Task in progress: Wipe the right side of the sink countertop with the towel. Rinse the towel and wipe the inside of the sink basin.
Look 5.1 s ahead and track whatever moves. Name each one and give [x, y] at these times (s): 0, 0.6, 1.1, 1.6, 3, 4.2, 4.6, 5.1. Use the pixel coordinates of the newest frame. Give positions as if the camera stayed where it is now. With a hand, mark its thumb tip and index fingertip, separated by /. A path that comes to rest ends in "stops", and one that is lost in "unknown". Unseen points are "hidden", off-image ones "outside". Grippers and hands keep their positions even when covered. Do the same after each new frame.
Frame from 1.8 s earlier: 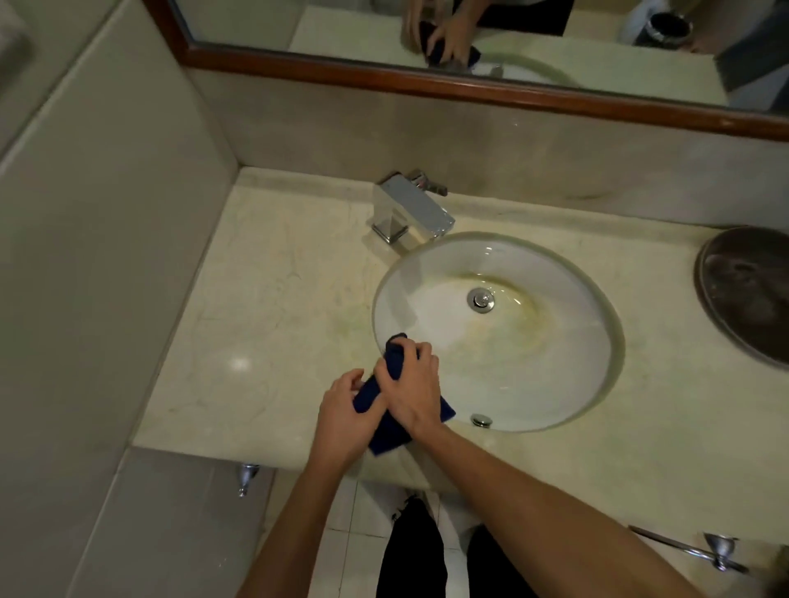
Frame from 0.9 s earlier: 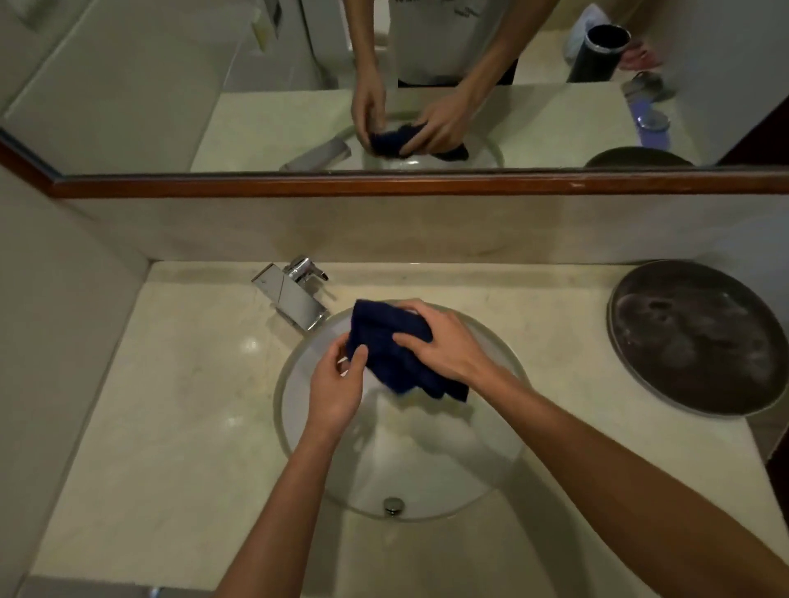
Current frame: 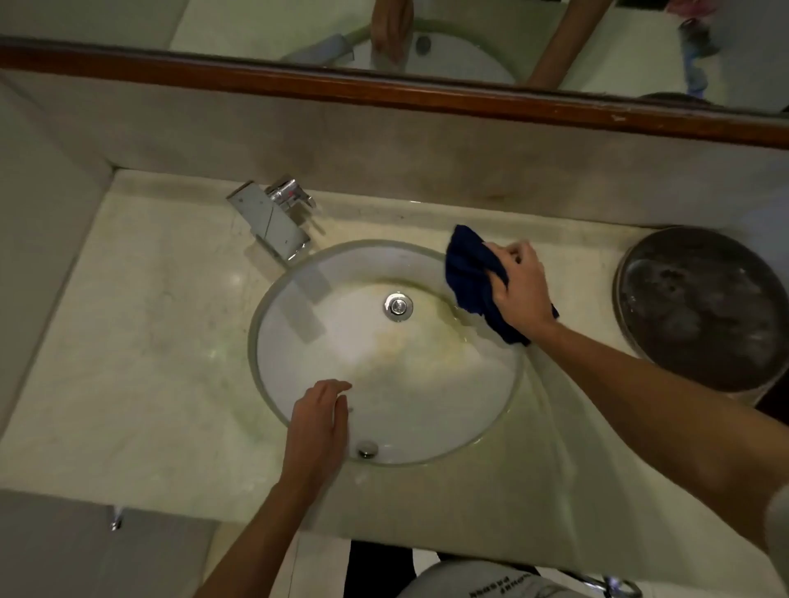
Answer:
dark blue towel: [483, 282] [407, 447] [250, 353] [306, 358] [379, 280] [317, 419] [276, 315] [347, 313]
left hand: [339, 396]/[349, 388] [279, 398]/[295, 386] [205, 402]/[216, 396] [240, 403]/[244, 397] [251, 402]/[250, 398] [245, 401]/[249, 398] [247, 399]/[250, 395] [347, 318]/[311, 284]
right hand: [496, 268]/[486, 245] [413, 436]/[411, 408] [242, 370]/[234, 339] [311, 359]/[296, 340] [401, 283]/[390, 262] [328, 416]/[315, 406] [283, 308]/[282, 294] [364, 300]/[350, 292]

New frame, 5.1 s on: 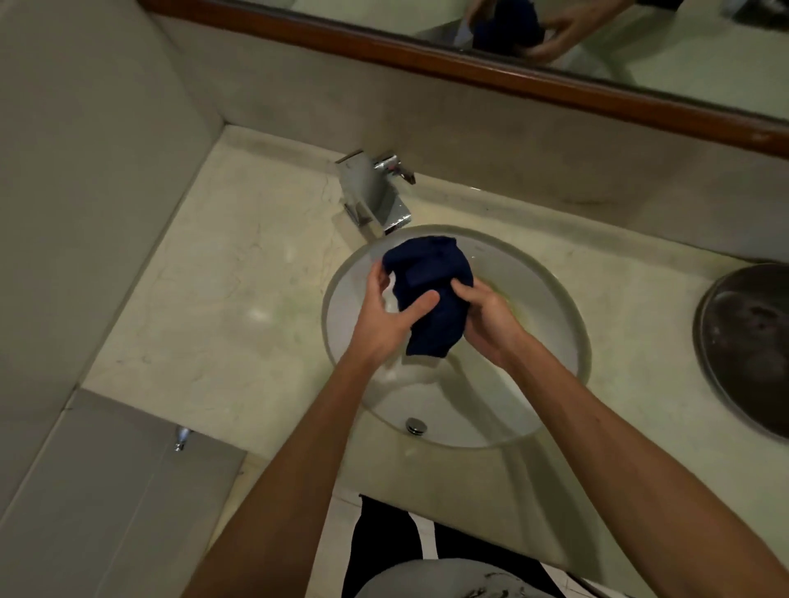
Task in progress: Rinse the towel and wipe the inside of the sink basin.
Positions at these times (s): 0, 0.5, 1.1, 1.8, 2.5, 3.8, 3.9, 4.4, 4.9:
dark blue towel: [430, 291] [445, 278] [396, 256] [394, 278] [391, 268] [443, 295] [460, 305] [476, 309] [467, 336]
left hand: [436, 294]/[400, 257] [473, 290]/[439, 265] [420, 247]/[396, 249] [410, 282]/[402, 263] [418, 264]/[408, 253] [443, 268]/[447, 262] [456, 263]/[461, 266] [435, 225]/[458, 232] [468, 286]/[464, 291]
right hand: [449, 281]/[433, 272] [457, 291]/[450, 277] [400, 175]/[404, 163] [385, 248]/[380, 264] [390, 272]/[391, 250] [447, 243]/[437, 262] [447, 256]/[427, 301] [490, 306]/[454, 321] [459, 353]/[468, 339]

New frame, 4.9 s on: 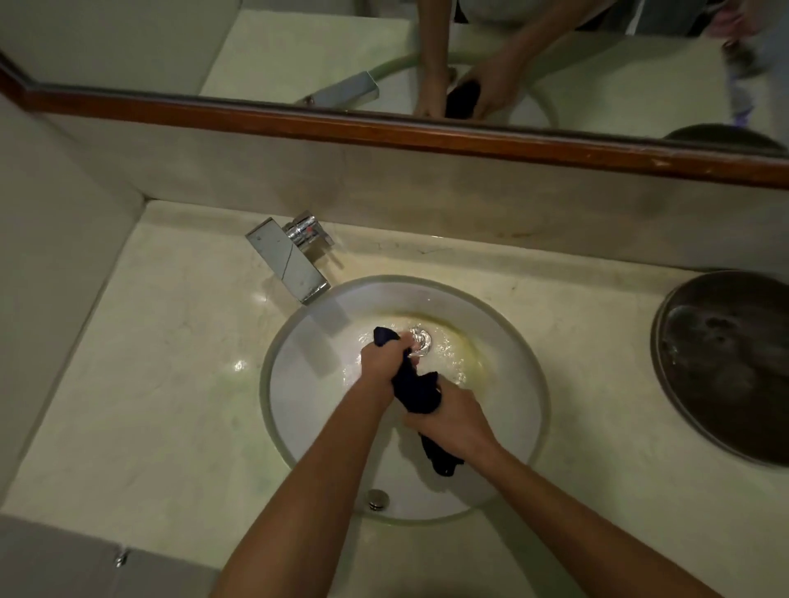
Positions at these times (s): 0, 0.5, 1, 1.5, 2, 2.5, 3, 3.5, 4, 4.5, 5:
dark blue towel: [417, 392] [434, 369] [414, 384] [390, 409] [387, 416] [430, 392] [408, 388] [381, 414] [386, 413] [427, 360] [410, 367]
left hand: [413, 337]/[410, 342] [395, 312]/[410, 312] [413, 316]/[410, 336] [392, 366]/[385, 367] [387, 361]/[383, 373] [388, 335]/[409, 331] [401, 309]/[399, 341] [397, 370]/[388, 364] [399, 361]/[392, 358] [435, 337]/[440, 348] [402, 373]/[415, 355]

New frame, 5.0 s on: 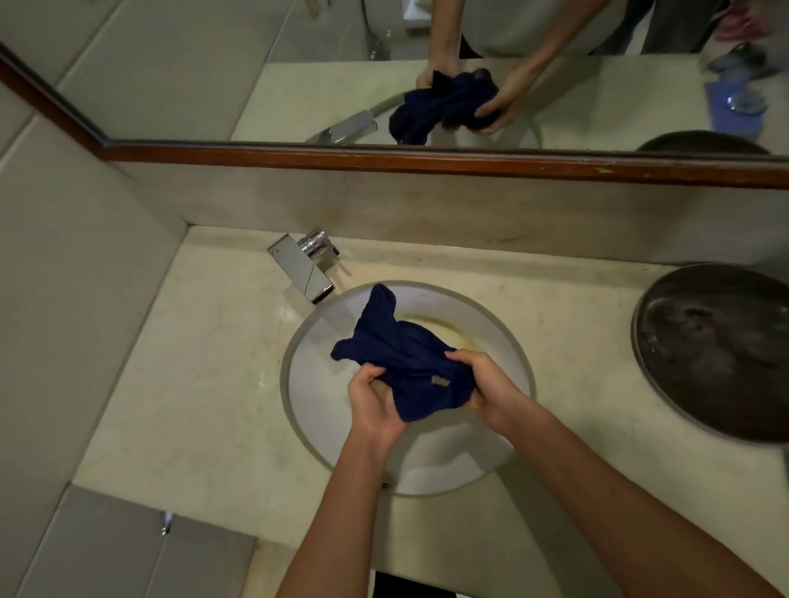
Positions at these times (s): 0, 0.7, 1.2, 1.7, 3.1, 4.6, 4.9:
dark blue towel: [404, 355] [423, 349] [408, 320] [419, 261] [407, 305] [380, 341] [368, 368]
left hand: [396, 359]/[410, 347] [416, 350]/[426, 348] [376, 310]/[372, 299] [404, 297]/[405, 295] [392, 289]/[431, 310] [371, 334]/[383, 323] [326, 334]/[350, 325]
right hand: [442, 358]/[428, 356] [422, 318]/[421, 317] [412, 275]/[424, 274] [388, 182]/[398, 174] [420, 257]/[363, 232] [412, 320]/[415, 293] [379, 365]/[379, 372]

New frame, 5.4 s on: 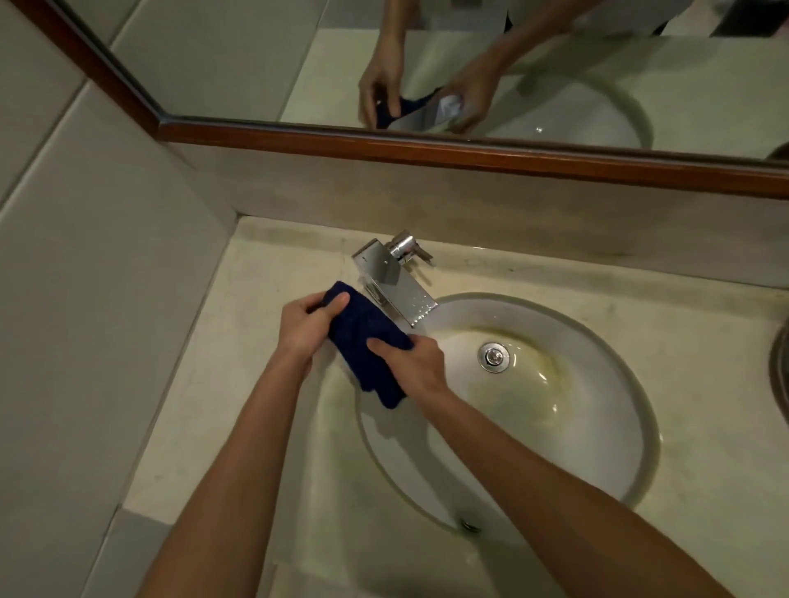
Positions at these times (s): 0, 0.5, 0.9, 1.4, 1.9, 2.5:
dark blue towel: [365, 340] [398, 342] [437, 265] [435, 295] [484, 347] outside
left hand: [346, 296]/[341, 294] [371, 316]/[364, 330] [418, 290]/[413, 287] [416, 327]/[408, 324] [455, 340]/[430, 334] [704, 415]/[695, 380]
right hand: [369, 343]/[383, 347] [406, 336]/[428, 330] [451, 252]/[457, 239] [441, 283]/[442, 277] [498, 344]/[506, 330] outside

